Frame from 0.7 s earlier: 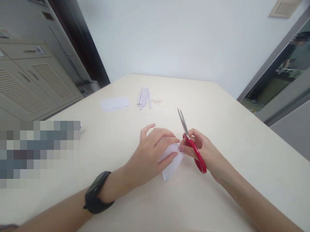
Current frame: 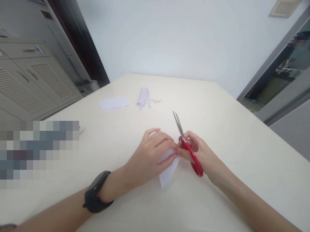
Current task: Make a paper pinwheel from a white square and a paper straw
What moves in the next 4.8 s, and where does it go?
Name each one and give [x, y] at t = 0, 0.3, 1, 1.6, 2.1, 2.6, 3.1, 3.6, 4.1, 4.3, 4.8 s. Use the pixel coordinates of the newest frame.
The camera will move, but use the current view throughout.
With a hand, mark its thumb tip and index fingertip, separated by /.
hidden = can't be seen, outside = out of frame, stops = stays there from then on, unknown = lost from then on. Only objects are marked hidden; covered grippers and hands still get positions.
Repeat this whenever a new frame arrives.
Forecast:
red-handled scissors: [184, 139] [187, 139] [179, 143] [178, 143] [178, 144] [179, 145] [179, 144] [180, 142] [181, 143] [182, 144] [183, 147]
white paper square with diagonal slits: [168, 165] [166, 164] [148, 163] [151, 157] [152, 156] [153, 156] [153, 157] [157, 159] [155, 156] [157, 155] [155, 159]
left hand: [174, 152]/[177, 153] [171, 147]/[174, 149] [168, 140]/[168, 140] [166, 138]/[165, 138] [166, 137]/[165, 141] [167, 138]/[165, 142] [165, 137]/[163, 143] [165, 137]/[165, 138] [164, 138]/[165, 141] [164, 139]/[165, 141] [165, 143]/[167, 145]
right hand: [180, 151]/[186, 147] [179, 147]/[185, 146] [177, 151]/[186, 144] [183, 153]/[186, 143] [184, 151]/[187, 144] [186, 153]/[187, 146] [187, 154]/[189, 146] [185, 150]/[190, 145] [187, 151]/[190, 144] [188, 152]/[191, 144] [189, 156]/[190, 144]

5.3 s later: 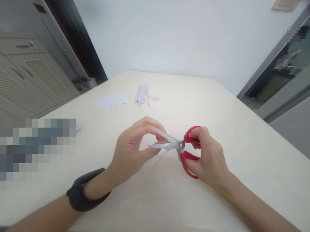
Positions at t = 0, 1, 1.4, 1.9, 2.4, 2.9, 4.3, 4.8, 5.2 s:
red-handled scissors: [182, 145] [181, 144] [181, 142] [185, 138] [184, 139] [184, 138] [191, 130] [193, 128] [195, 126]
white paper square with diagonal slits: [156, 157] [157, 157] [157, 156] [158, 155] [159, 155] [158, 155] [161, 148] stops
left hand: [165, 142]/[168, 143] [163, 143]/[167, 145] [164, 140]/[167, 142] [165, 140]/[167, 143] [163, 138]/[166, 140] [162, 134]/[161, 136] [159, 127]/[158, 127] [157, 126]/[156, 125] [157, 125]/[156, 125]
right hand: [186, 152]/[189, 142] [188, 150]/[190, 143] [188, 149]/[193, 142] [187, 147]/[195, 141] [188, 149]/[195, 142] [187, 148]/[194, 142] [183, 135]/[190, 140] [185, 134]/[190, 136] [184, 136]/[188, 136]

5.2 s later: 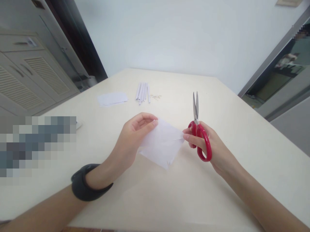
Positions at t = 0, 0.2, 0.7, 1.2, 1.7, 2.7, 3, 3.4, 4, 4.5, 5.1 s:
red-handled scissors: [197, 124] [196, 124] [196, 125] [192, 130] [188, 132] [197, 126] [192, 132] [189, 136] [190, 135] [187, 135] [188, 132]
white paper square with diagonal slits: [163, 143] [163, 143] [167, 145] [171, 159] [176, 160] [178, 180] [175, 176] [175, 179] [174, 179] [170, 176] [166, 168]
left hand: [158, 122]/[157, 122] [158, 122]/[157, 122] [162, 123]/[161, 120] [175, 139]/[173, 139] [173, 143]/[175, 143] [174, 149]/[178, 146] [174, 143]/[178, 145] [181, 150]/[180, 149] [182, 152]/[178, 149] [180, 150]/[178, 150] [172, 138]/[170, 138]
right hand: [185, 133]/[190, 133] [184, 136]/[189, 132] [184, 137]/[193, 133] [184, 138]/[192, 134] [182, 141]/[192, 135] [182, 141]/[191, 131] [179, 145]/[192, 137] [177, 148]/[189, 138] [177, 148]/[188, 138] [177, 146]/[187, 139] [182, 141]/[188, 136]

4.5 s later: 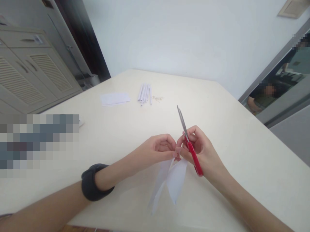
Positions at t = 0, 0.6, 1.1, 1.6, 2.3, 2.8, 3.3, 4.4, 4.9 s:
red-handled scissors: [187, 139] [189, 136] [185, 139] [181, 141] [182, 141] [182, 140] [187, 137] [190, 132] [191, 130]
white paper square with diagonal slits: [170, 178] [166, 170] [157, 173] [158, 169] [159, 168] [160, 167] [161, 164] [165, 150] [166, 153]
left hand: [180, 153]/[178, 153] [173, 141]/[171, 141] [170, 138]/[169, 137] [169, 137]/[168, 135] [168, 137]/[168, 137] [168, 136]/[169, 136] [167, 132]/[166, 136] [162, 128]/[161, 128] [161, 125]/[171, 131]
right hand: [178, 149]/[188, 143] [183, 144]/[189, 140] [180, 148]/[190, 142] [181, 149]/[189, 143] [189, 148]/[191, 143] [191, 149]/[192, 145] [192, 148]/[197, 143] [183, 142]/[188, 145] [184, 143]/[190, 142]

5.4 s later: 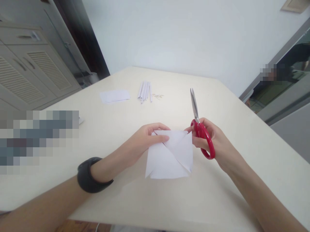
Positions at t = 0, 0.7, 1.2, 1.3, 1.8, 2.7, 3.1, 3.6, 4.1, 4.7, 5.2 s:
red-handled scissors: [198, 122] [203, 119] [205, 119] [205, 119] [197, 125] [188, 133] [190, 132] [188, 127] [186, 130] [189, 127] [182, 133]
white paper square with diagonal slits: [170, 153] [172, 160] [172, 162] [172, 161] [175, 160] [179, 175] [174, 172] [159, 183] [158, 182] [161, 164] [162, 160]
left hand: [171, 137]/[171, 134] [174, 141]/[175, 136] [176, 143]/[176, 137] [175, 143]/[177, 138] [173, 137]/[176, 134] [175, 146]/[177, 146] [173, 144]/[175, 146] [171, 151]/[170, 148] [169, 154]/[171, 156] [174, 137]/[174, 141] [171, 130]/[170, 133]
right hand: [189, 139]/[195, 132] [192, 134]/[200, 127] [193, 135]/[200, 128] [193, 135]/[200, 128] [186, 139]/[196, 131] [181, 145]/[188, 138] [180, 142]/[189, 137] [183, 139]/[192, 136] [184, 140]/[190, 137] [183, 139]/[192, 135] [180, 144]/[190, 139]

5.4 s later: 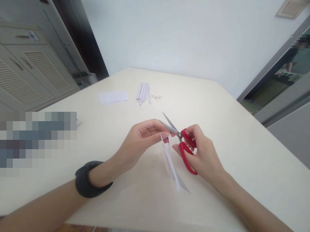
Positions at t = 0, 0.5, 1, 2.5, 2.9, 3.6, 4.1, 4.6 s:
red-handled scissors: [179, 135] [179, 138] [179, 138] [180, 139] [181, 139] [179, 140] [187, 135] [188, 133]
white paper square with diagonal slits: [171, 164] [164, 167] [164, 167] [167, 164] [167, 165] [169, 166] [165, 168] [165, 160]
right hand: [177, 147]/[186, 141] [177, 148]/[186, 141] [181, 146]/[189, 140] [186, 148]/[189, 141] [185, 148]/[188, 140] [185, 149]/[188, 142] [185, 143]/[194, 141] [181, 142]/[190, 142]

